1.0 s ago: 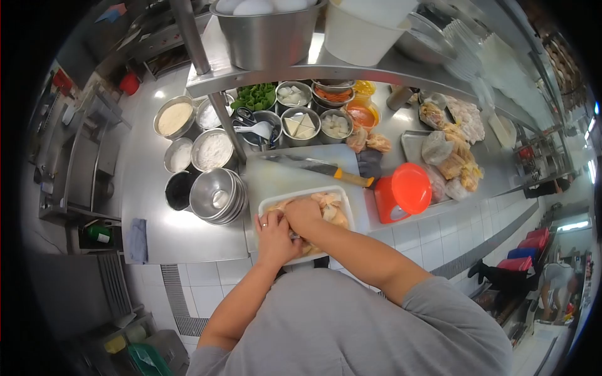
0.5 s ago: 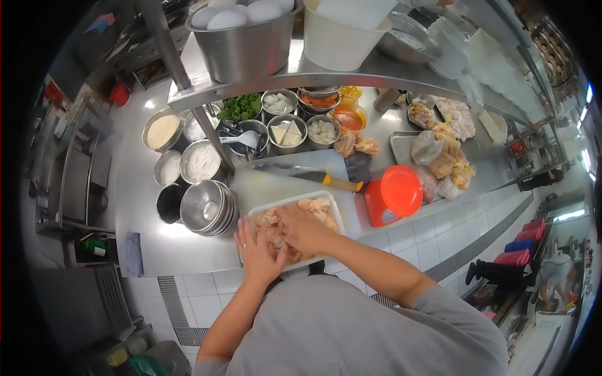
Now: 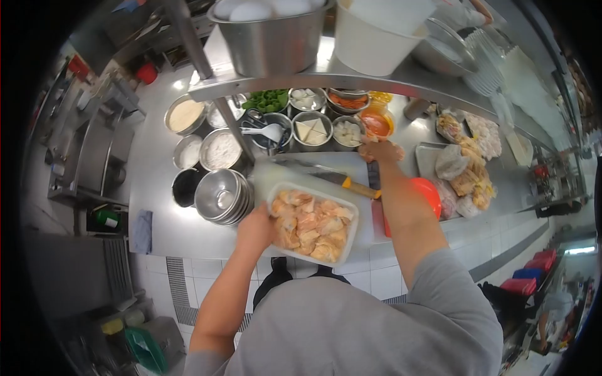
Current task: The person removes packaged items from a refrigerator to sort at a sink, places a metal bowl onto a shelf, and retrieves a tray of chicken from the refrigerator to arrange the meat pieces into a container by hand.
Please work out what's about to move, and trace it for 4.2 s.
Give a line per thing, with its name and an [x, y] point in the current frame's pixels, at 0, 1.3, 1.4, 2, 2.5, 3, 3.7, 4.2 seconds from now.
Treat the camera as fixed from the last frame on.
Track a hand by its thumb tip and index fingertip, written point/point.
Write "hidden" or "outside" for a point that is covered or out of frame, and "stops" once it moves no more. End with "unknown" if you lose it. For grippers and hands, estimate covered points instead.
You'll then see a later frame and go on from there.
white rectangular plastic container of chicken pieces: [311, 224] [309, 205] stops
plastic-wrapped bundle of raw chicken: [378, 148] [375, 147] [374, 148] [369, 167] [320, 224] [326, 226] [317, 223] [324, 228]
left hand: [272, 216]/[265, 205] [331, 229]/[341, 216] [332, 230]/[341, 220] [307, 241]/[313, 222] [306, 234]/[306, 206] [313, 233]/[317, 223] [318, 247]/[312, 216] [316, 227]/[299, 193]
right hand: [363, 141]/[378, 140] [373, 138]/[382, 143] [376, 141]/[384, 144] [380, 170]/[378, 158] [338, 223]/[329, 212] [332, 215]/[341, 199] [316, 216]/[334, 189] [340, 217]/[355, 196]

